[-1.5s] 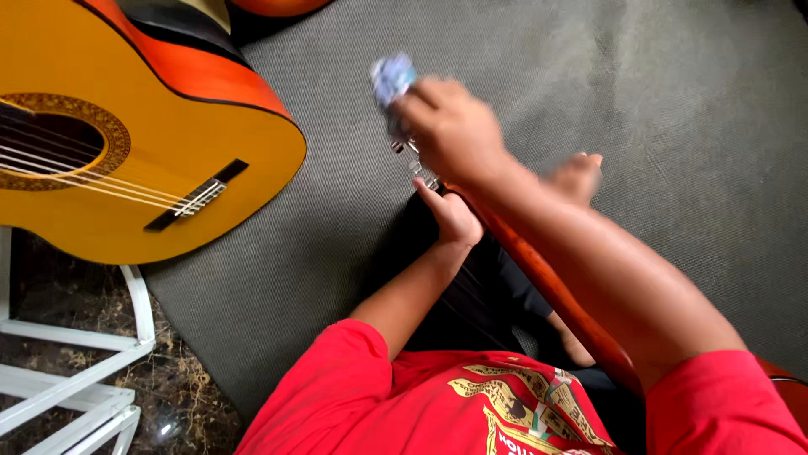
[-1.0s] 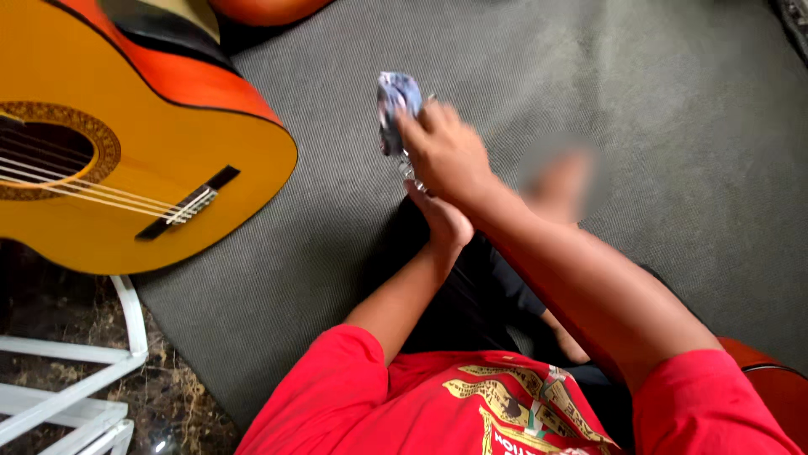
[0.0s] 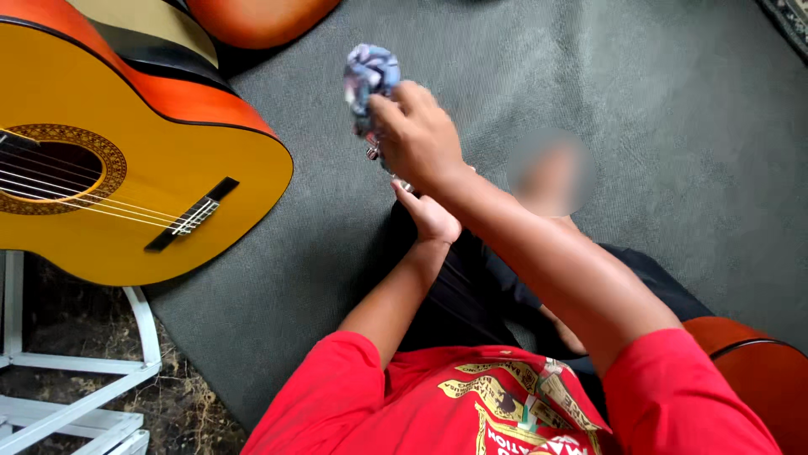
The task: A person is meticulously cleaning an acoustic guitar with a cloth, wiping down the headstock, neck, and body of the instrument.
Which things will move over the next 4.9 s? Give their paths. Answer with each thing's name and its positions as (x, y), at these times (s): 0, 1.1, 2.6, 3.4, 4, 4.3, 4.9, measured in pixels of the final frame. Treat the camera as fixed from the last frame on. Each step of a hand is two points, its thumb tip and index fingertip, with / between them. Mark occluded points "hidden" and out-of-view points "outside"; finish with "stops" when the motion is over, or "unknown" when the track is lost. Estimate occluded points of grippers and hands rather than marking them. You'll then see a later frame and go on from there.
reddish-brown acoustic guitar: (515, 253) (525, 273) (532, 268) (530, 264) stops
blue patterned cloth: (370, 78) (432, 151) (489, 226) (487, 230) (469, 207) (489, 226) (496, 233)
left hand: (401, 180)/(442, 155) (392, 172)/(432, 153) (394, 180)/(459, 153) stops
right hand: (381, 126)/(375, 106) (441, 191)/(428, 162) (482, 239)/(503, 219) (484, 251)/(499, 215) (462, 220)/(481, 194) (484, 235)/(503, 208) (492, 239)/(511, 221)

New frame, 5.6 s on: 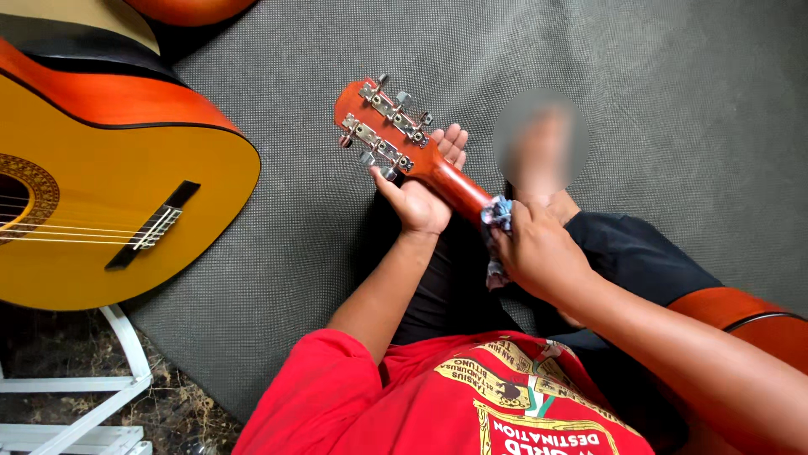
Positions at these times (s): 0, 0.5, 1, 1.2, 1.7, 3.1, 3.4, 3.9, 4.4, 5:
blue patterned cloth: (496, 221) (441, 181) (432, 170) (439, 180) (459, 196) (433, 181) (444, 187) (432, 179) (486, 221) (477, 213)
right hand: (490, 229)/(512, 214) (440, 193)/(460, 171) (433, 187)/(454, 163) (436, 193)/(457, 174) (456, 209)/(477, 186) (443, 203)/(450, 165) (456, 206)/(464, 174) (446, 195)/(453, 165) (486, 232)/(505, 216) (477, 230)/(497, 212)

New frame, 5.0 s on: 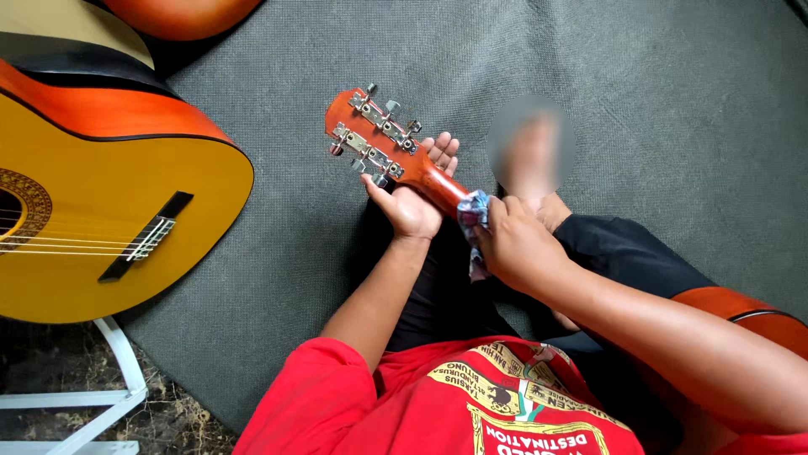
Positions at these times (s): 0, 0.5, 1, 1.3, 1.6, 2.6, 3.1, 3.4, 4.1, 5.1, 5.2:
reddish-brown acoustic guitar: (515, 250) (512, 248) (508, 251) (511, 249) (505, 260) (494, 242) (497, 246) (508, 248) (515, 253) stops
blue patterned cloth: (472, 217) (448, 204) (412, 175) (481, 233) (451, 187) (320, 123) (375, 122) (451, 201) (479, 217) (526, 258) (496, 236)
left hand: (362, 175)/(431, 137) (363, 176)/(431, 139) (361, 176)/(427, 141) (359, 178)/(427, 141) (361, 178)/(422, 145) (367, 176)/(411, 139) (369, 168)/(398, 131) (367, 170)/(436, 136) (364, 177)/(433, 143) (365, 171)/(427, 139) (361, 171)/(424, 140)
right hand: (473, 233)/(493, 215) (452, 220)/(466, 199) (481, 159)/(490, 148) (477, 250)/(492, 225) (464, 208)/(465, 181) (324, 131)/(325, 123) (394, 136)/(384, 117) (452, 230)/(449, 210) (471, 226)/(492, 213) (512, 283)/(537, 256) (488, 266)/(508, 233)

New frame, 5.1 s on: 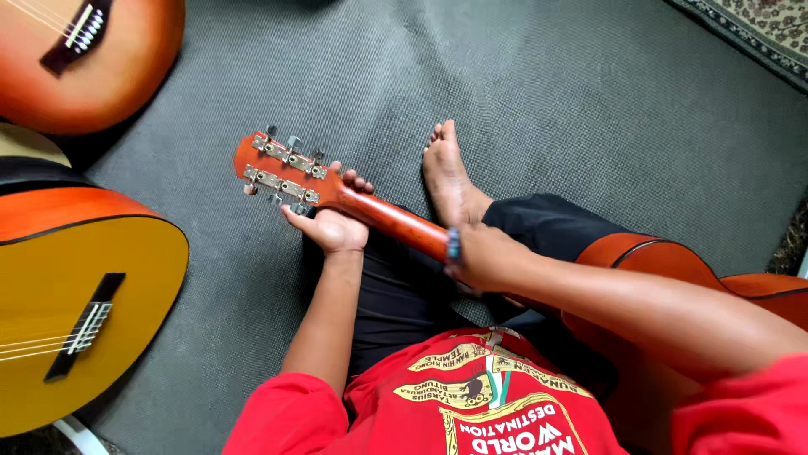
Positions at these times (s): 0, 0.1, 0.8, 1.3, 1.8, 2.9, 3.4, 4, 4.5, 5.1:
reddish-brown acoustic guitar: (442, 245) (441, 245) (432, 237) (432, 234) (430, 236) (430, 241) (416, 234) (421, 236) stops
blue patterned cloth: (453, 248) (422, 235) (395, 220) (402, 232) (342, 201) (459, 251) (336, 202) (422, 243) (434, 247) (337, 204)
left hand: (283, 207)/(334, 165) (280, 208)/(331, 166) (273, 207)/(323, 166) (273, 207)/(323, 162) (277, 211)/(323, 168) (277, 208)/(327, 165) (277, 208)/(326, 166) (277, 208)/(328, 165) (276, 208)/(329, 166) (288, 193)/(317, 164)
right hand: (446, 273)/(463, 243) (421, 264)/(432, 229) (405, 243)/(406, 214) (413, 261)/(407, 209) (349, 223)/(358, 184) (452, 276)/(466, 236) (350, 223)/(357, 191) (435, 249)/(425, 222) (438, 269)/(441, 237) (354, 217)/(352, 185)

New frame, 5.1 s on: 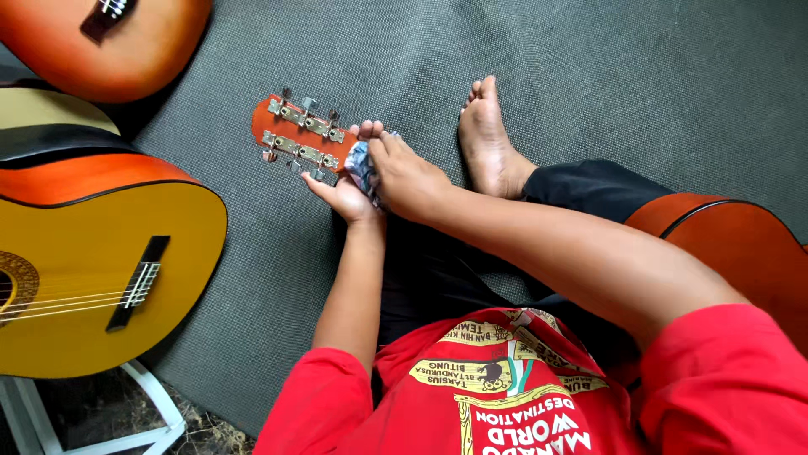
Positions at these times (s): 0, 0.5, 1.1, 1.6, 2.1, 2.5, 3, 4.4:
blue patterned cloth: (361, 167) (500, 230) (455, 211) (380, 180) (493, 226) (352, 164) (466, 215) (513, 234)
left hand: (309, 153)/(341, 124) (302, 173)/(353, 127) stops
right hand: (379, 180)/(377, 146) (510, 243)/(528, 220) (472, 229)/(476, 203) (392, 186)/(397, 171) (503, 245)/(494, 194) (373, 167)/(374, 147) (482, 228)/(485, 198) (504, 222)/(501, 209)

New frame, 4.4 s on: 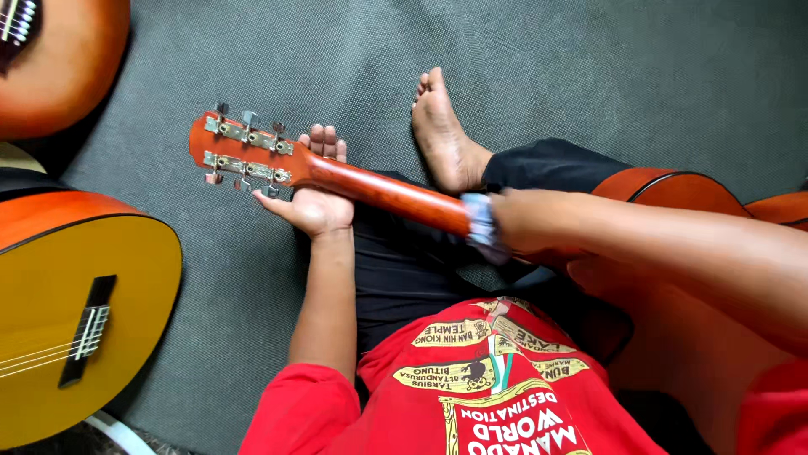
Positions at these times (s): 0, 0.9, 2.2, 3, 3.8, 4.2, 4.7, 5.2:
reddish-brown acoustic guitar: (423, 206) (420, 206) (416, 200) (415, 203) (409, 202) (420, 209) (408, 202) (403, 202)
blue patterned cloth: (481, 225) (506, 237) (358, 161) (352, 158) (329, 175) (515, 245) (346, 180) (398, 210)
right hand: (471, 214)/(467, 201) (511, 248)/(512, 226) (335, 181)/(319, 153) (337, 199)/(315, 172) (336, 207)/(315, 156) (530, 259)/(529, 242) (340, 182)/(343, 163) (402, 222)/(404, 176)

